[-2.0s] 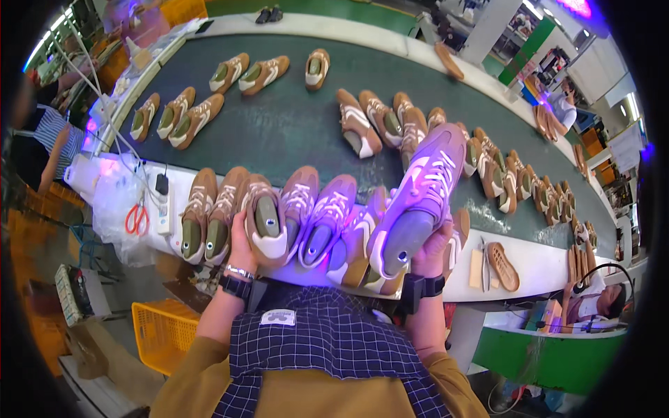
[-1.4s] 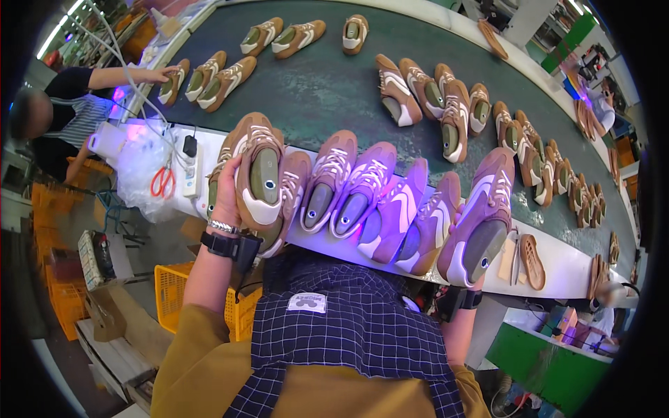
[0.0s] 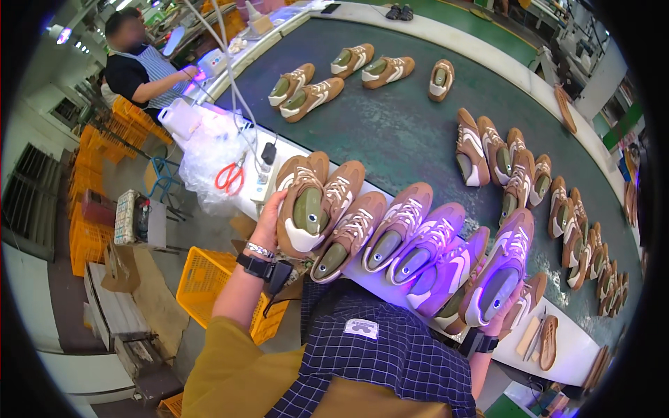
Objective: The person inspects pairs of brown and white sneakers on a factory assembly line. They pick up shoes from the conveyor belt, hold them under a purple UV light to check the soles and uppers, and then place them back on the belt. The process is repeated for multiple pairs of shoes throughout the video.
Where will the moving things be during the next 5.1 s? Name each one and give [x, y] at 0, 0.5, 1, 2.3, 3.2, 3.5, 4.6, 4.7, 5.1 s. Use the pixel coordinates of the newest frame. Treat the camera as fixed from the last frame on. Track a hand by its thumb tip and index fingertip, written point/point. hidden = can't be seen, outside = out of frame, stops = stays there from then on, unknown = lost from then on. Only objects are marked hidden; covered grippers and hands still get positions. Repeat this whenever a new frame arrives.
brown and white sneaker: [300, 207] [270, 182] [265, 185] [273, 183] stops
brown and white sneaker: [502, 268] [505, 272] [499, 268] [507, 300] [482, 276] [485, 275] [513, 278] stops
brown and white sneaker: [426, 243] [426, 243] [426, 243] [441, 265] [416, 254] [428, 256] [438, 225] stops
left hand: [285, 190]/[307, 193] [267, 177]/[268, 169] [260, 181]/[263, 173] [431, 281]/[439, 259] [398, 245]/[418, 252] [406, 239]/[429, 243] [428, 222]/[435, 213] [428, 223]/[434, 214] [426, 225]/[432, 218]
right hand: [520, 283]/[497, 264] [524, 287]/[505, 269] [515, 283]/[498, 266] [524, 320]/[497, 291] [503, 278]/[474, 259] [507, 288]/[483, 264] [520, 290]/[513, 275] stops

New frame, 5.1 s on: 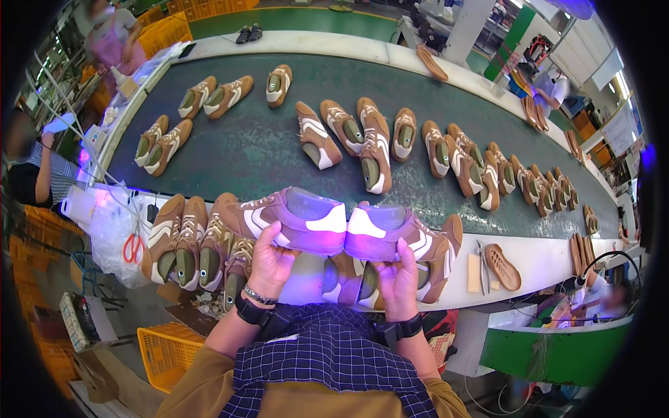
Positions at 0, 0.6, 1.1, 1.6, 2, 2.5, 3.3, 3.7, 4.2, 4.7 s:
brown and white sneaker: [395, 234] [395, 235] [396, 235] [399, 234] [401, 235] [414, 233] [421, 246] [483, 267] [490, 251] [490, 251]
brown and white sneaker: [286, 220] [288, 220] [290, 222] [292, 223] [294, 224] [288, 225] [304, 241] [312, 252] [325, 253] [312, 249]
brown and white sneaker: [370, 284] [370, 284] [370, 284] [370, 284] [370, 284] [370, 284] [370, 284] [370, 284] [399, 261] [431, 268]
left hand: [277, 223]/[284, 215] [280, 224]/[287, 213] [282, 226]/[290, 215] [284, 225]/[293, 215] [288, 228]/[297, 218] [287, 231]/[289, 218] [289, 236]/[308, 226] [301, 247]/[318, 245] [314, 252]/[329, 248] [293, 258]/[313, 252]
right hand: [404, 240]/[393, 231] [404, 241]/[394, 232] [404, 241]/[394, 232] [407, 241]/[396, 231] [409, 242]/[398, 232] [410, 242]/[406, 229] [433, 249]/[421, 240] [492, 275]/[482, 267] [397, 258]/[402, 243] [430, 263]/[431, 252]

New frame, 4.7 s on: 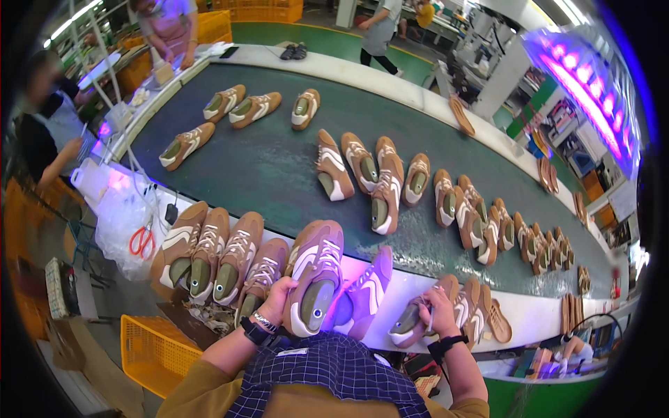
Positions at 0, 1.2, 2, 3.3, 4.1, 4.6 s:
brown and white sneaker: [314, 277] [233, 258] [211, 242] [210, 253] stops
brown and white sneaker: [422, 311] hidden hidden hidden hidden [469, 306]
brown and white sneaker: [332, 166] [332, 166] [330, 166] [273, 241] [302, 249] [361, 278]
brown and white sneaker: [360, 162] [360, 162] [360, 162] [335, 165] [392, 230] [402, 292]
left hand: [295, 283]/[315, 280] [220, 265]/[226, 246] [222, 257]/[212, 233] [254, 247]/[283, 243] [273, 244]/[305, 243] [337, 266]/[355, 272]
right hand: [422, 307]/[425, 297] [377, 231]/[380, 220] [326, 182]/[343, 173] [344, 159]/[358, 151] [418, 224]/[370, 232] [418, 297]/[388, 298]

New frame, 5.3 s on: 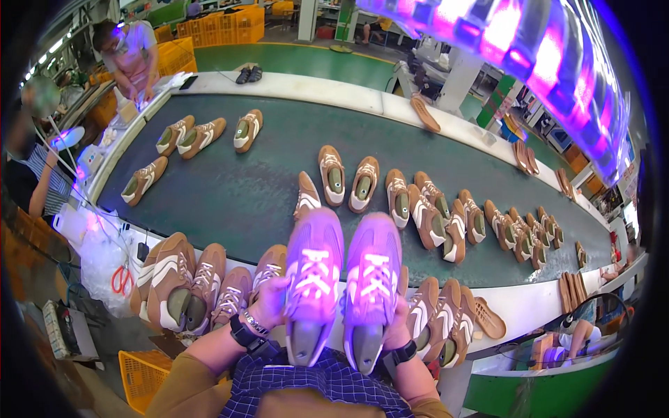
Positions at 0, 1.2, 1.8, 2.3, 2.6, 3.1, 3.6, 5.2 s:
brown and white sneaker: [313, 284] [278, 266] [270, 267] [238, 196] [215, 182] stops
brown and white sneaker: [371, 289] [383, 281] [386, 280] [360, 298] [334, 216] [284, 147] stops
brown and white sneaker: [306, 199] [306, 199] [306, 199] [306, 199] [306, 199] [306, 210] [306, 227] hidden
brown and white sneaker: [331, 173] [331, 173] [331, 173] [331, 173] [331, 173] [331, 173] [331, 173] [384, 308]
left hand: [286, 278]/[315, 268] [266, 264]/[279, 257] [261, 266]/[272, 258] [217, 198]/[236, 193] [232, 240]/[246, 241] [246, 276]/[258, 274] [263, 261]/[278, 256] unknown
right hand: [397, 291]/[363, 283] [391, 287]/[379, 277] [389, 284]/[379, 279] [376, 294]/[353, 287] [346, 208]/[324, 209] [303, 220]/[318, 214] [322, 238]/[309, 239] [411, 348]/[405, 310]

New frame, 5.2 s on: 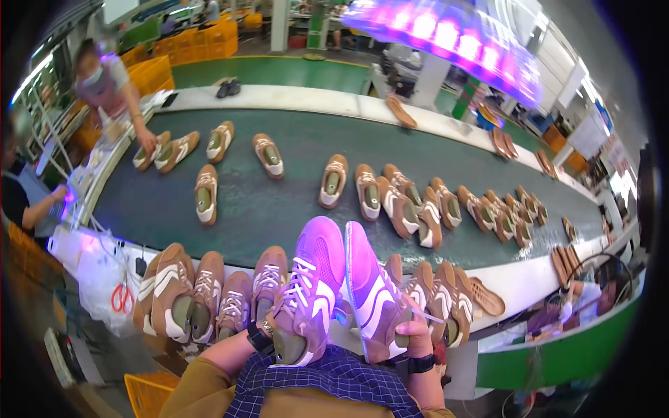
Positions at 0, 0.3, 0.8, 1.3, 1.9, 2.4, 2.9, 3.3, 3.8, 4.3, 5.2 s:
brown and white sneaker: hidden hidden hidden hidden [321, 281] [312, 285] [303, 284] [313, 288] [318, 282] [411, 294] [504, 295]
brown and white sneaker: [372, 293] [382, 300] [362, 275] [364, 293] [369, 293] [363, 295] [341, 301] [344, 289] [344, 289] [344, 289] [340, 299]
right hand: [402, 327]/[392, 294] [405, 340]/[404, 308] [403, 287]/[370, 272] [389, 296]/[358, 288] [386, 306]/[360, 293] [382, 297]/[361, 290] [362, 299]/[352, 302] [367, 299]/[360, 293] [321, 342]/[333, 285] [416, 328]/[407, 303] [504, 306]/[512, 308]

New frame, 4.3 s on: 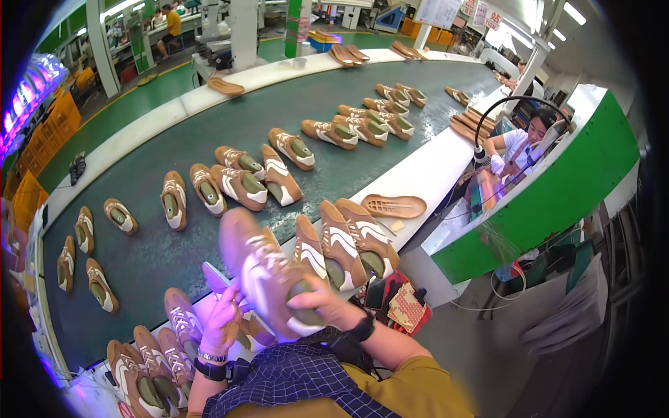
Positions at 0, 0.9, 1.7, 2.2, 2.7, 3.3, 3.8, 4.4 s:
brown and white sneaker: [267, 272] [413, 193] [419, 192] stops
brown and white sneaker: [175, 200] [175, 200] [168, 205] [169, 204] [177, 254] [222, 285] [214, 308] [220, 324]
brown and white sneaker: [184, 319] [184, 319] [197, 321] [208, 322] [205, 320] [198, 301] [214, 323] [216, 327]
left hand: [230, 305]/[243, 282] [224, 302]/[230, 294] [214, 350]/[186, 341] [230, 351]/[195, 340] [212, 352]/[187, 335] [169, 359]/[180, 312] [181, 344]/[197, 318] [187, 347]/[203, 327]
right hand: [295, 301]/[278, 278] [420, 202]/[431, 198] [180, 213]/[192, 201] [183, 200]/[181, 202] [228, 243]/[197, 235] [287, 294]/[247, 272] [272, 331]/[243, 291] [259, 322]/[239, 298]

